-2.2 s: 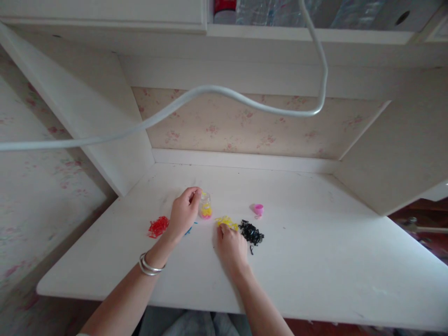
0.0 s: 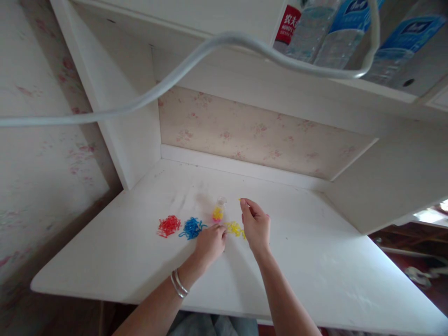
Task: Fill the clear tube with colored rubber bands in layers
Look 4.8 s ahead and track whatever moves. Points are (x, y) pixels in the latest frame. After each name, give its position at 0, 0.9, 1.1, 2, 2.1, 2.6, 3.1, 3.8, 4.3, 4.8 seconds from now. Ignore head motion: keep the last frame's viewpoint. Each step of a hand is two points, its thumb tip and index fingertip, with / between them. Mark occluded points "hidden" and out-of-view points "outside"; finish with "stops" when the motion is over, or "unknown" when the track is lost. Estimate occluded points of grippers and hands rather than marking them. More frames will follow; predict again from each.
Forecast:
left hand: (226, 234)/(227, 233) (226, 229)/(225, 230) (226, 227)/(224, 229) (223, 194)/(222, 195) (224, 194)/(223, 195) (231, 221)/(231, 223) (241, 237)/(242, 234) (243, 236)/(244, 238) (236, 236)/(237, 234) (237, 228)/(237, 231)
right hand: (243, 202)/(240, 202) (242, 207)/(237, 210) (246, 224)/(242, 227) (245, 238)/(239, 236) (246, 237)/(240, 236) (249, 233)/(244, 233) (259, 229)/(253, 234) (256, 228)/(251, 231) (232, 195)/(228, 197) (243, 204)/(238, 205)

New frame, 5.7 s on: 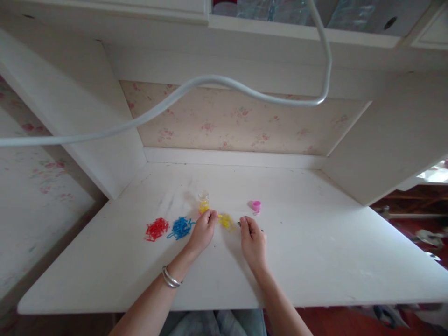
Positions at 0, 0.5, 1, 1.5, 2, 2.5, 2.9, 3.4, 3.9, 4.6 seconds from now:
yellow rubber band: hidden (215, 215) (204, 195) hidden hidden hidden hidden hidden hidden hidden
left hand: (219, 213)/(221, 218) (212, 212)/(213, 213) (200, 193)/(201, 193) (208, 204)/(199, 192) (210, 208)/(202, 195) (213, 216)/(215, 215) (218, 225)/(218, 226) (216, 225)/(217, 225) (212, 228)/(216, 224) (211, 221)/(214, 221)
right hand: (243, 220)/(238, 222) (230, 231)/(231, 233) (234, 234)/(233, 238) (230, 231)/(227, 230) (232, 227)/(230, 223) (231, 208)/(230, 206) (212, 192)/(211, 192) (207, 193)/(207, 192) (210, 192)/(209, 192) (229, 211)/(226, 210)

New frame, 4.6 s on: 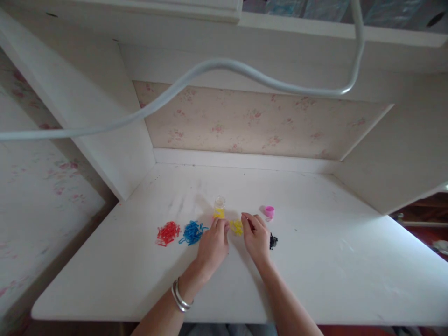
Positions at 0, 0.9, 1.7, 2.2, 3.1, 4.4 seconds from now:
left hand: (226, 227)/(229, 228) (216, 199)/(218, 199) (233, 231)/(237, 232) (236, 239)/(237, 237) (230, 237)/(232, 234) (217, 207)/(218, 209)
right hand: (245, 217)/(240, 216) (234, 226)/(233, 228) (245, 217)/(241, 216) (239, 200)/(235, 197) (224, 206)/(218, 199) (245, 238)/(239, 239)

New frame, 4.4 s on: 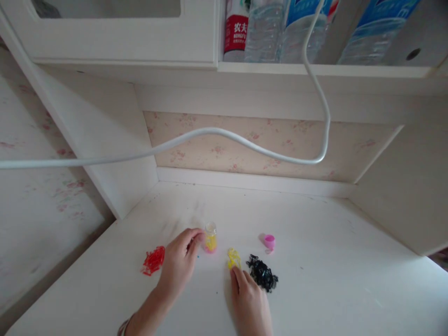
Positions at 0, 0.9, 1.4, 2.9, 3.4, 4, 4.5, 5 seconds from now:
yellow rubber band: hidden hidden hidden hidden (216, 252) (209, 227) hidden hidden
left hand: (202, 237)/(204, 238) (206, 221)/(207, 223) (232, 280)/(229, 273) (220, 258)/(226, 260) (210, 248)/(214, 250) (205, 226)/(208, 221) (219, 260)/(220, 258) (225, 271)/(226, 277)
right hand: (237, 275)/(231, 275) (239, 278)/(233, 283) (250, 275)/(246, 270) (241, 265)/(239, 263) (247, 273)/(242, 275) (246, 268)/(244, 266) stops

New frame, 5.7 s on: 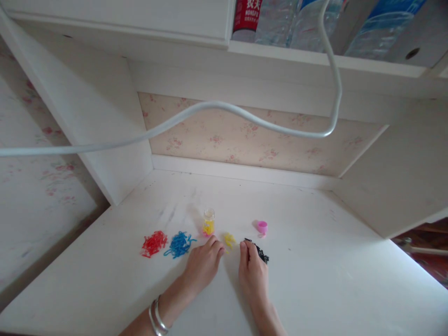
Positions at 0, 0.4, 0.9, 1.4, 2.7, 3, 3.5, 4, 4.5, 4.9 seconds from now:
left hand: (222, 247)/(223, 252) (216, 244)/(218, 249) (215, 244)/(218, 251) (199, 205)/(201, 207) (204, 244)/(207, 251) (198, 275)/(200, 290) (198, 280)/(201, 293) (216, 262)/(217, 264) (226, 243)/(227, 246) (224, 241)/(227, 244)
right hand: (243, 244)/(240, 244) (224, 212)/(220, 214) (218, 209)/(214, 211) (232, 249)/(230, 245) (228, 241)/(225, 243) (216, 209)/(214, 209) (212, 206)/(211, 205) (245, 228)/(243, 226) (239, 241)/(236, 244) (240, 237)/(237, 242)

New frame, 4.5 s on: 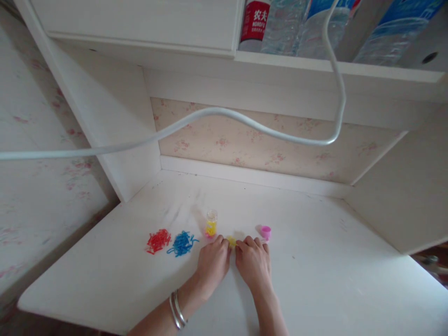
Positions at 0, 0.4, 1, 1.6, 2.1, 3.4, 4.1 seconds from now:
left hand: (228, 247)/(229, 250) (226, 245)/(229, 248) (208, 215)/(210, 216) (209, 208)/(211, 210) (199, 264)/(200, 277) (223, 247)/(225, 242) (223, 239)/(224, 244)
right hand: (241, 246)/(238, 248) (242, 242)/(239, 247) (238, 239)/(236, 243) (240, 236)/(238, 240) (231, 225)/(227, 227) (236, 250)/(229, 254) (233, 255)/(227, 262)

